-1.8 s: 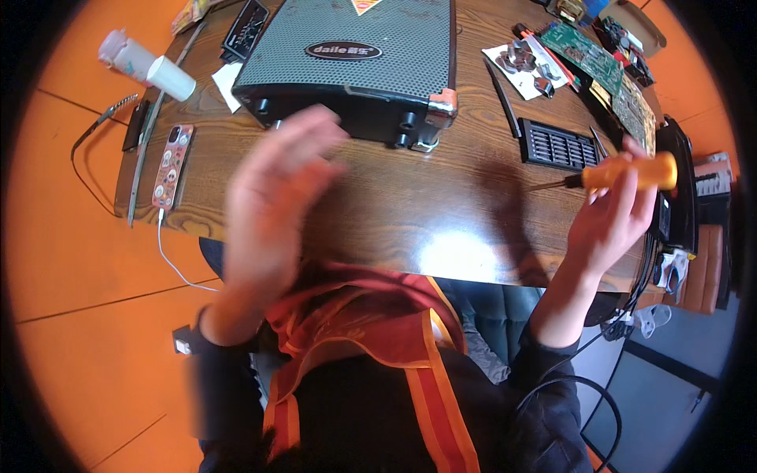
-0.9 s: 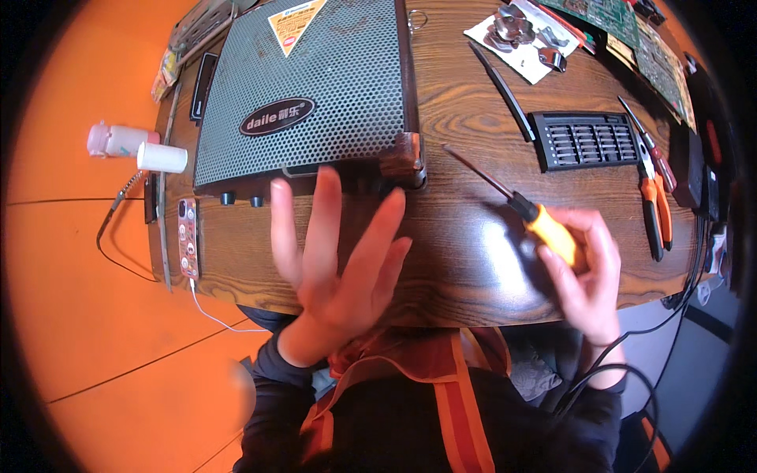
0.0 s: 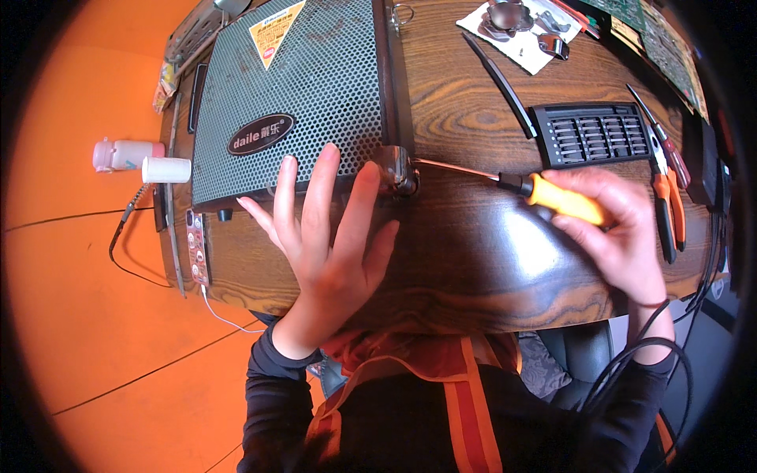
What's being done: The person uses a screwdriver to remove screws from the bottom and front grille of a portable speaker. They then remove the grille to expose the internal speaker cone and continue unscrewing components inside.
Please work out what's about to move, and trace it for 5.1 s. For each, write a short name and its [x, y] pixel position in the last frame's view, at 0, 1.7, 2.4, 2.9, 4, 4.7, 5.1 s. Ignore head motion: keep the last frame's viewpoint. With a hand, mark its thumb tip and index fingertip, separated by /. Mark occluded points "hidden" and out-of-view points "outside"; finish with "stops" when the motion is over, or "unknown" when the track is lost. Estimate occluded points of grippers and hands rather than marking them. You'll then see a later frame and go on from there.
yellow-handled screwdriver: [526, 187] [542, 161] [542, 159] [541, 159] [548, 154] [640, 67] [687, 65]
left hand: [384, 217]/[375, 168] [476, 169]/[468, 169] [490, 179]/[481, 164] [475, 180]/[482, 157] [400, 199]/[387, 140] [407, 177]/[414, 168] [405, 181]/[403, 176]
right hand: [555, 217]/[549, 178] [609, 181]/[605, 113] [598, 173]/[593, 145] [612, 145]/[594, 127] [599, 158]/[591, 92] [686, 116]/[674, 79] unknown

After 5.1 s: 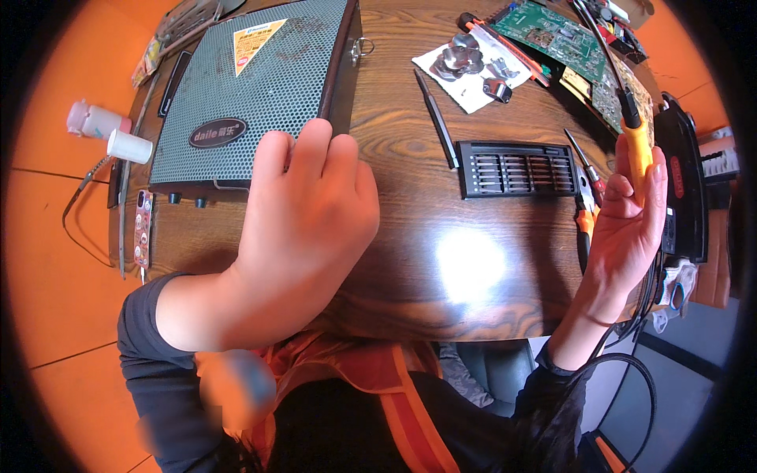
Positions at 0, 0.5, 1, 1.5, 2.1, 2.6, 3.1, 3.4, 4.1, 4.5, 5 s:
yellow-handled screwdriver: [630, 112] [617, 112] [588, 136] [371, 315] [350, 286] [355, 281] [342, 297] [329, 294] [375, 277] [380, 282] [364, 285]
small silver screw: hidden hidden hidden hidden [345, 183] [345, 181] [322, 192] [306, 198] [364, 170] [340, 179] [330, 180]
left hand: [333, 191]/[332, 186] [478, 123]/[483, 102] [450, 288]/[462, 231] [357, 278]/[390, 272] [347, 256]/[377, 249] [352, 249]/[380, 242] [339, 251]/[362, 269] [329, 245]/[359, 257] [377, 292]/[399, 275] [365, 271]/[400, 254] [359, 255]/[386, 258]
right hand: [657, 171]/[647, 141] [648, 164]/[646, 141] [623, 171]/[597, 153] [369, 354]/[355, 330] [340, 330]/[335, 315] [342, 325]/[336, 312] [339, 356]/[332, 334] [322, 354]/[316, 336] [404, 313]/[357, 306] [404, 336]/[350, 327] [382, 341]/[336, 327]

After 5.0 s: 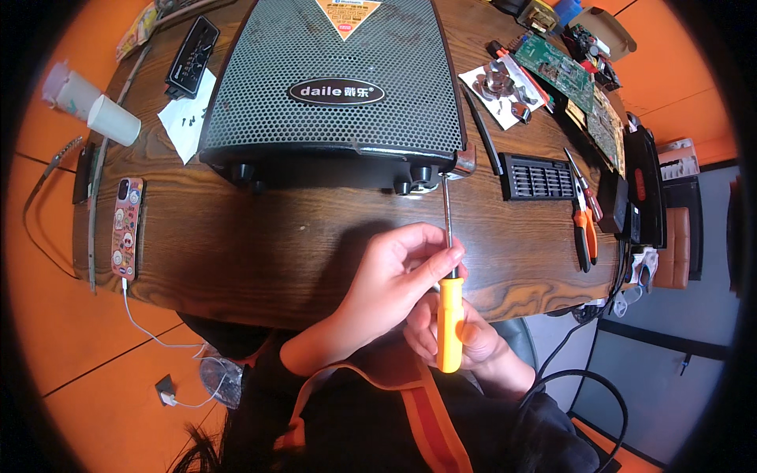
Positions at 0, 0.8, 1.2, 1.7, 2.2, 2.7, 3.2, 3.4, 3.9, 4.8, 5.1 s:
yellow-handled screwdriver: [451, 276] [452, 273] [453, 275] [451, 276] [453, 276] [445, 275] [423, 269] [424, 270] [424, 270] [430, 298] [427, 297]
chrome corner protector: [465, 160] [465, 160] [465, 160] [465, 160] [465, 160] [465, 160] [457, 159] [457, 162] [458, 163] [476, 194] [511, 164]
left hand: [450, 247]/[465, 250] [453, 235]/[472, 238] [447, 218]/[468, 230] [442, 214]/[469, 225] [445, 206]/[472, 217] [438, 201]/[467, 210] [426, 195]/[441, 201] [433, 194]/[444, 204] [428, 194]/[451, 212] [444, 220]/[462, 243] [439, 220]/[456, 243]
right hand: [477, 322]/[417, 322] [474, 309]/[417, 308] [483, 329]/[426, 319] [472, 323]/[423, 321] [482, 324]/[432, 314] [468, 296]/[425, 308] [455, 182]/[464, 143] [454, 183]/[468, 150] [453, 182]/[469, 151] [460, 212]/[458, 200] [493, 163]/[496, 152]

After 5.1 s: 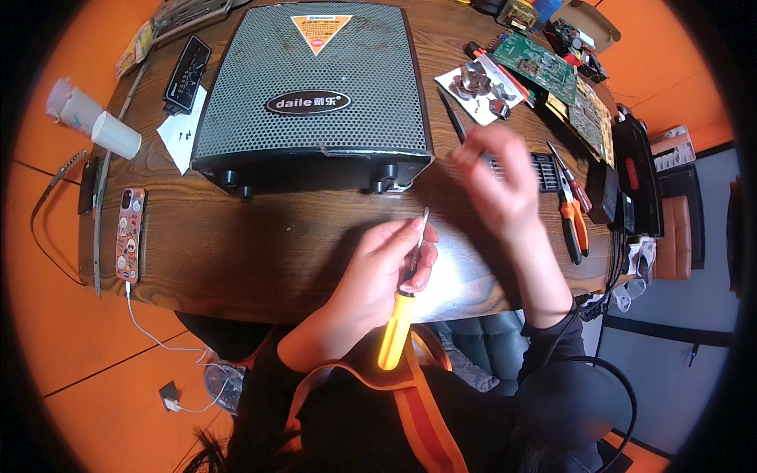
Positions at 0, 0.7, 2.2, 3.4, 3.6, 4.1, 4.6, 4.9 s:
yellow-handled screwdriver: [406, 291] [411, 295] [461, 197] [448, 218] stops
chrome corner protector: [483, 157] [502, 93] hidden hidden hidden hidden hidden hidden
small silver screw: hidden hidden [394, 180] [379, 212] stops
left hand: [414, 216]/[432, 238] [417, 221]/[434, 240] [294, 209]/[242, 154] [265, 219]/[223, 167] stops
right hand: [467, 159]/[468, 148] [512, 84]/[512, 72] [480, 209]/[479, 190] [473, 226]/[468, 202] [471, 228]/[465, 205] [472, 227]/[467, 205] [472, 228]/[467, 206] [474, 233]/[466, 209]

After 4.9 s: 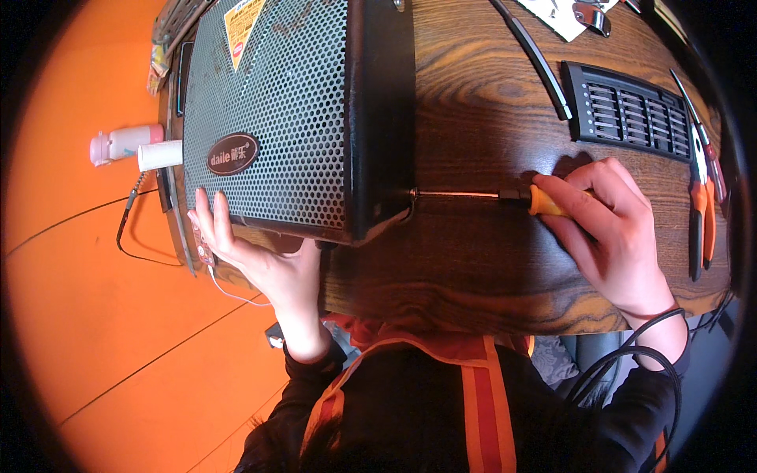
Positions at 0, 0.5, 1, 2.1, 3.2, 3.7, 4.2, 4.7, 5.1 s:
yellow-handled screwdriver: [524, 199] [523, 206] [526, 193] [546, 191] [533, 210] [524, 204] [521, 202] [522, 212] [531, 198]
small silver screw: [415, 192] [416, 191] [422, 188] [429, 182] [420, 190] [418, 184] [409, 187] [410, 188] [399, 197]
left hand: [304, 207]/[214, 191] [317, 206]/[221, 188] [334, 199]/[228, 175] [482, 244]/[484, 194] [497, 235]/[496, 201] [485, 241]/[480, 205] [479, 241]/[475, 209] [479, 238]/[470, 231] [431, 245]/[423, 200]
right hand: [562, 217]/[550, 183] [557, 226]/[545, 186] [547, 211]/[540, 193] [572, 208]/[559, 191] [600, 231]/[576, 207] [591, 221]/[573, 188] [603, 216]/[585, 179] [594, 232]/[567, 200] [584, 244]/[579, 208]

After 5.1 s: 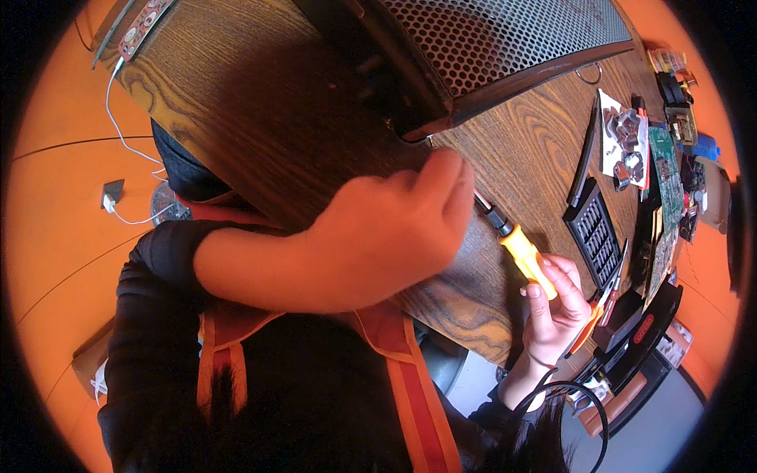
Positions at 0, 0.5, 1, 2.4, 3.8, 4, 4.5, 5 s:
yellow-handled screwdriver: [504, 228] [511, 243] [540, 240] [515, 252] [314, 180] stops
left hand: [419, 204]/[451, 163] [417, 191]/[427, 183] [435, 175]/[442, 176] [504, 303]/[534, 277] [300, 210]/[278, 172] stops
right hand: [523, 286]/[537, 261] [541, 290]/[549, 268] [572, 289]/[581, 266] [513, 319]/[520, 288] [437, 139]/[525, 44] [438, 141]/[522, 45] unknown

